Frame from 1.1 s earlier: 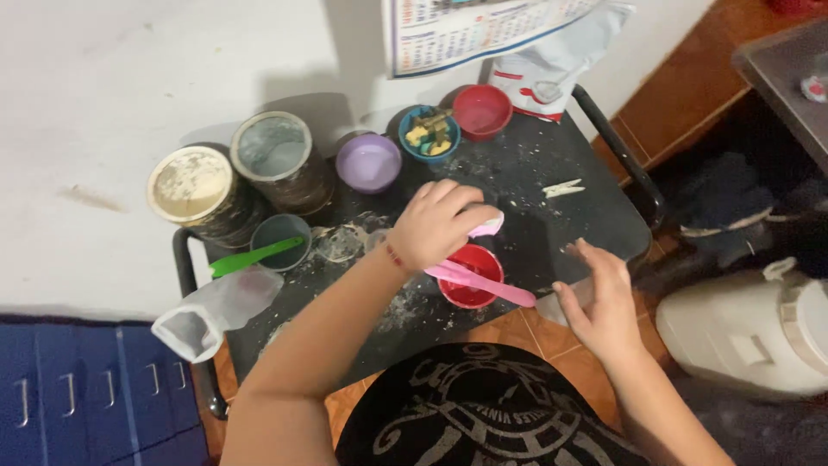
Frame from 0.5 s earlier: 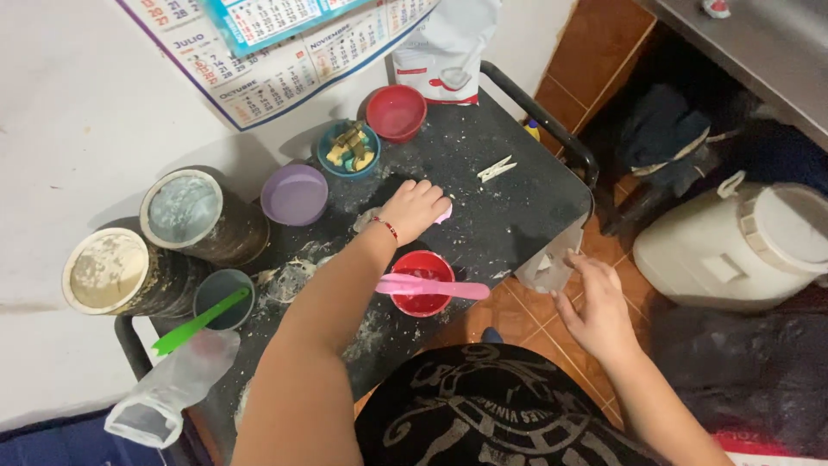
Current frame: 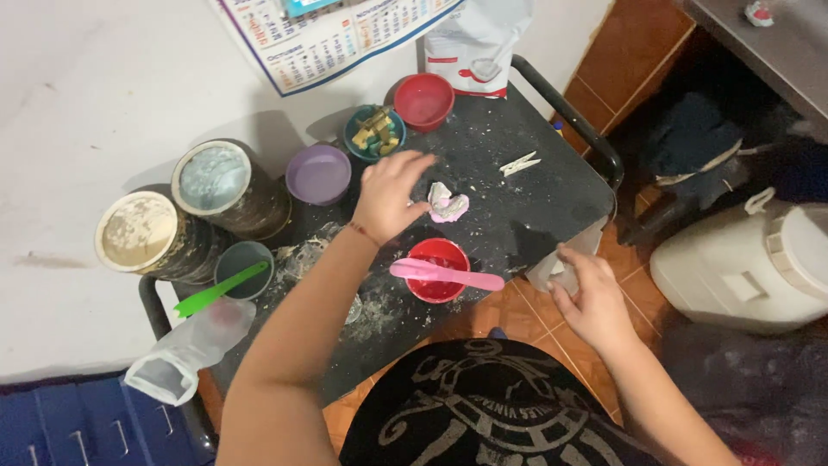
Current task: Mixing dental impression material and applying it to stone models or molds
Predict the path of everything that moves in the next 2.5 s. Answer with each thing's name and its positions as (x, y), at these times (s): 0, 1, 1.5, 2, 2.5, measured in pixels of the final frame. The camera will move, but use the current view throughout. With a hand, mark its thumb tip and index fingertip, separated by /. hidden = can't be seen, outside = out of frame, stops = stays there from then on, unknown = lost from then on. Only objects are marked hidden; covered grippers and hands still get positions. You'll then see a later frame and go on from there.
left hand: (427, 210)/(434, 159) (438, 192)/(442, 190) (435, 213)/(445, 188) (439, 218)/(447, 187) (415, 204)/(413, 183)
right hand: (549, 287)/(561, 250) (468, 206)/(459, 201) (462, 205)/(460, 199) (464, 205)/(459, 199) (468, 248)/(464, 231)

